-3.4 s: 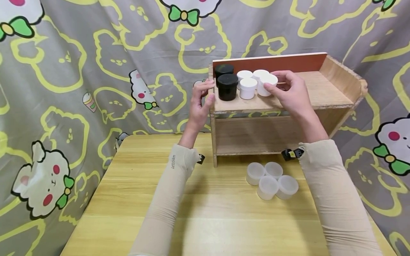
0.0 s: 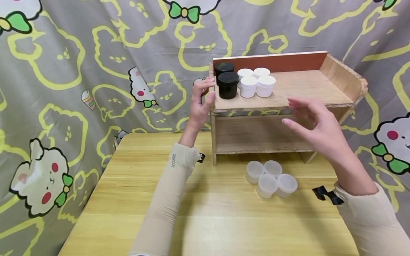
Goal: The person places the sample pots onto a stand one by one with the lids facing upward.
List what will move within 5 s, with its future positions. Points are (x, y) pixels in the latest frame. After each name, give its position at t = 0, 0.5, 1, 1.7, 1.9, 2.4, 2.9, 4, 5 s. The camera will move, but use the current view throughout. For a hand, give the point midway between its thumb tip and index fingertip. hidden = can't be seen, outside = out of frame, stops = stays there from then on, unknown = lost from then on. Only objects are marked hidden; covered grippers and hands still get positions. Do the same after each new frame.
translucent lidded plastic pot: (286, 186) (286, 186) (286, 186) (286, 186) (286, 186) (288, 185) (294, 177) (297, 148) (311, 114)
right hand: (288, 111) (294, 141) (291, 167) (286, 183) (286, 184) (288, 183) (294, 175) (300, 144) (315, 104)

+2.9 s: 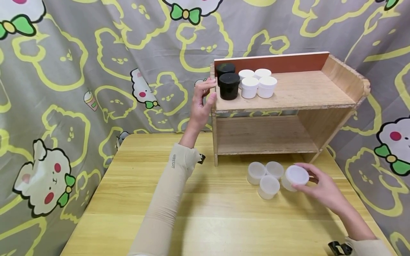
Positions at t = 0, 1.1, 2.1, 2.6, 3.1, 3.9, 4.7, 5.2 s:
translucent lidded plastic pot: (295, 178) (299, 149) (313, 115) (312, 91) (304, 75) (289, 66) (283, 71) (281, 73)
right hand: (296, 176) (301, 144) (317, 105) (315, 81) (307, 62) (293, 55) (286, 59) (284, 60)

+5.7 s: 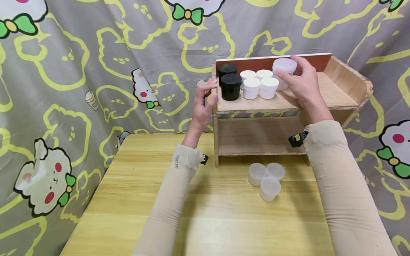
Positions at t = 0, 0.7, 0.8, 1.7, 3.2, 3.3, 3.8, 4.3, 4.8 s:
right hand: (286, 61) (289, 59) (290, 59) (303, 88) (276, 168) (275, 169) (274, 168) (277, 169) (281, 165)

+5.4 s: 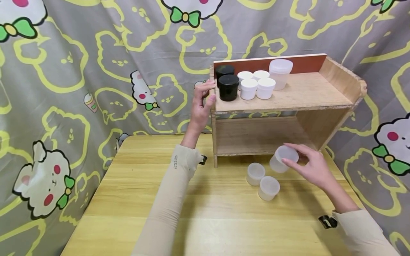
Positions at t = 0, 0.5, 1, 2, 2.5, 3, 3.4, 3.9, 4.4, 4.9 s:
translucent lidded plastic pot: (284, 159) (291, 149) (299, 135) (306, 91) (297, 85) (293, 84) (290, 84) (288, 84) stops
right hand: (286, 153) (293, 143) (303, 128) (310, 78) (302, 70) (296, 68) (293, 70) stops

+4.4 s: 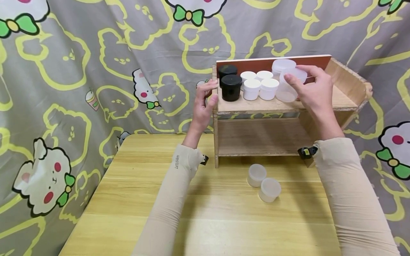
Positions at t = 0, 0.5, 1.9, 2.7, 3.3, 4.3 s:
right hand: (294, 70) (294, 70) (302, 107) (276, 172) (270, 191) (274, 185)

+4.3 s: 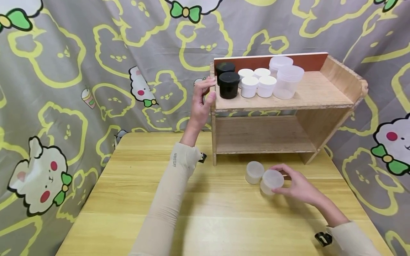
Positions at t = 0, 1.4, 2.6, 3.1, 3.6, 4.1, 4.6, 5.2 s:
translucent lidded plastic pot: (272, 183) (316, 127) (324, 70) (311, 63) (306, 67) stops
right hand: (272, 182) (320, 122) (331, 58) (317, 50) (312, 55) (310, 57) (309, 59) (308, 60)

